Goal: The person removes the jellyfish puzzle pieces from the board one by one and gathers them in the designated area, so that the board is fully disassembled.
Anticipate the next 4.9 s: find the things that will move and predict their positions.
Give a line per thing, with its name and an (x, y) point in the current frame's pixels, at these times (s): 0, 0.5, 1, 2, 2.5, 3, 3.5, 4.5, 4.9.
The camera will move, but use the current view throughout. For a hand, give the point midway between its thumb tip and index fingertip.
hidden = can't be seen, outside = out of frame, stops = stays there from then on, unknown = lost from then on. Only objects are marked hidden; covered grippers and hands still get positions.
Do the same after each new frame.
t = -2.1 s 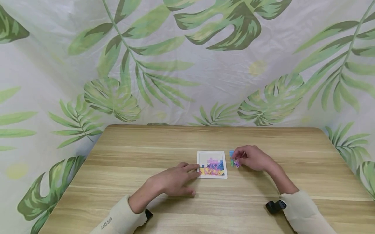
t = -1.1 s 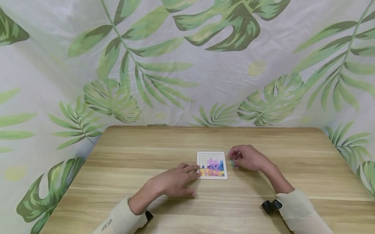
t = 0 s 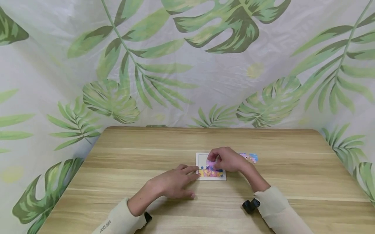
pink jellyfish center puzzle piece: (211, 165) (211, 164) (210, 163) (224, 165) (242, 165) (245, 165) (245, 166) stops
right hand: (204, 163) (204, 163) (204, 161) (218, 159) (234, 159) (238, 160) (237, 161) (237, 163) (228, 160)

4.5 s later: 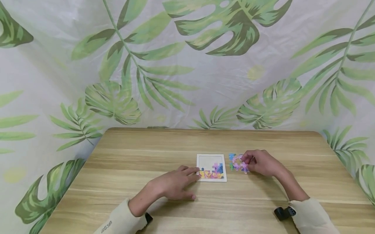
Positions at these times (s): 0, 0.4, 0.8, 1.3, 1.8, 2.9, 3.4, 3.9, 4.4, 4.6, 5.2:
pink and dark blue edge puzzle piece: (219, 168) (219, 168) (219, 168) (219, 168) (218, 167) (218, 167) (218, 166) (228, 166) (241, 167) (246, 167) (257, 168)
right hand: (237, 164) (228, 162) (219, 163) (212, 166) (211, 166) (212, 163) (212, 161) (220, 161) (234, 162) (238, 162) (248, 164)

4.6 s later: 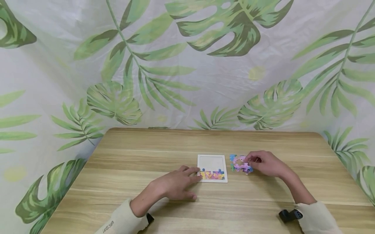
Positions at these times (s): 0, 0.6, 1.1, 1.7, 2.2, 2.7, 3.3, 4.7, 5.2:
pink and dark blue edge puzzle piece: (247, 168) (258, 169) stops
right hand: (239, 163) (249, 165) (247, 165) (249, 169) (249, 169) (247, 166) (230, 164) (199, 172) (200, 171)

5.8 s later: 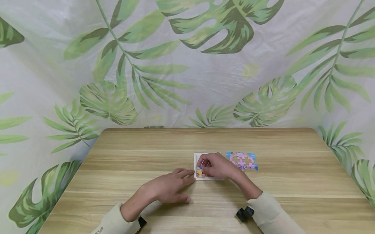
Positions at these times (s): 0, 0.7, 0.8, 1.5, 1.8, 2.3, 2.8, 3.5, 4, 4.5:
yellow corner puzzle piece with blue tab: (200, 172) (217, 172) (218, 172) (231, 174) (234, 176) stops
right hand: (195, 167) (210, 167) (212, 166) (223, 169) (225, 170) (226, 172) (228, 173) (220, 170) (213, 168) (205, 170)

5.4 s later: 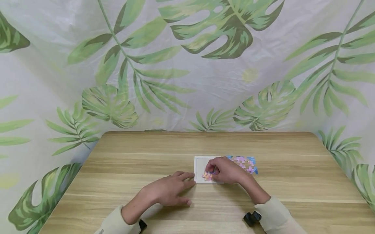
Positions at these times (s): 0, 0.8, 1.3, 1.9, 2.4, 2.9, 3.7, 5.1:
orange and pink edge puzzle piece: (208, 176) (208, 177) (211, 177) (214, 175) (227, 176) (241, 179) (243, 181) (244, 183)
right hand: (203, 174) (203, 174) (206, 172) (209, 170) (221, 170) (233, 174) (236, 176) (214, 172)

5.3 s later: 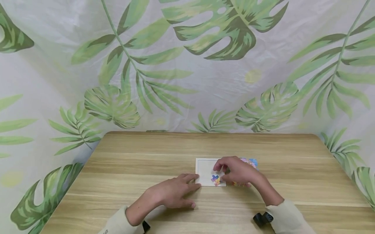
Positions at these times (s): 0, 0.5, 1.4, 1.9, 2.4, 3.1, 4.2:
blue and orange corner puzzle piece: (216, 180) (216, 180) (216, 180) (217, 180) (220, 180) (232, 180) (256, 183)
right hand: (211, 174) (205, 177) (207, 179) (209, 174) (212, 174) (222, 174) (247, 177)

